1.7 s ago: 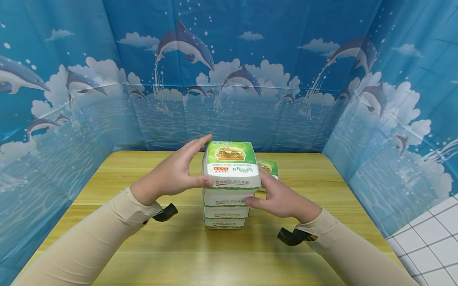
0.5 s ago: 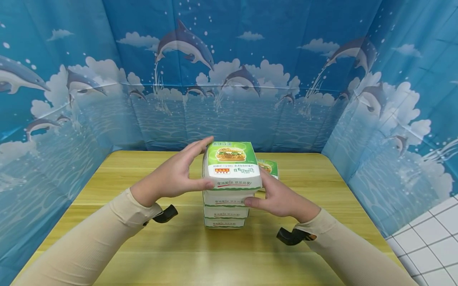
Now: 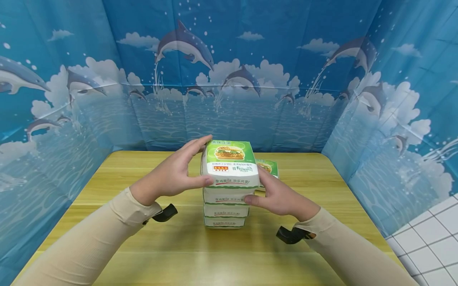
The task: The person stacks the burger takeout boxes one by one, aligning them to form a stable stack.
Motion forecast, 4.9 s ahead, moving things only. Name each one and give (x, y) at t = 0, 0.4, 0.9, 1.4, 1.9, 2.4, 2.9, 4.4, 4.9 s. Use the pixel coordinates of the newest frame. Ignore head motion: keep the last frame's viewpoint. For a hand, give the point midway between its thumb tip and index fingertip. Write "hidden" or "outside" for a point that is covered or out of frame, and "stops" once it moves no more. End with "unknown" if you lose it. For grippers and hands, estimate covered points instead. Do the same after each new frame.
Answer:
right hand: (246, 182) (246, 180) (243, 186) (244, 186) (243, 183) (244, 175) (248, 172) (249, 176) (249, 177)

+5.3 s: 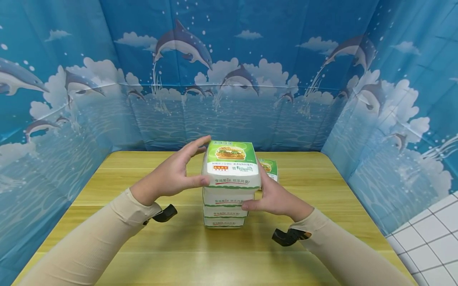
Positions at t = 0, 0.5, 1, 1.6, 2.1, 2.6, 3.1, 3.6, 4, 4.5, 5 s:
right hand: (247, 179) (248, 182) (249, 188) (242, 207) (240, 207) (239, 207) (238, 202) (240, 201) (249, 186) (247, 180) (246, 178)

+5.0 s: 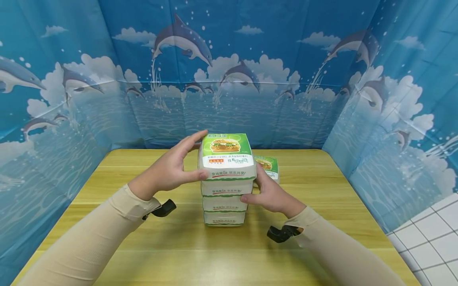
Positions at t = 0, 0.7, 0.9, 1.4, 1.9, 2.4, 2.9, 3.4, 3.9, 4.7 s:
right hand: (247, 177) (246, 179) (247, 179) (247, 180) (247, 180) (248, 180) (250, 177) (257, 170) (277, 158) (279, 166)

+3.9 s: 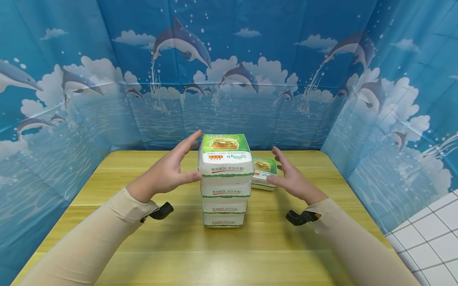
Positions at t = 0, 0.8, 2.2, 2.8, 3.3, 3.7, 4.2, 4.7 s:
green and white burger box: (264, 172) (264, 173) (273, 160) (269, 117) (239, 127) (233, 131) stops
left hand: (210, 148) (211, 149) (215, 149) (216, 149) stops
right hand: (276, 159) (278, 167) (289, 159) (289, 115) (263, 118) (257, 119) stops

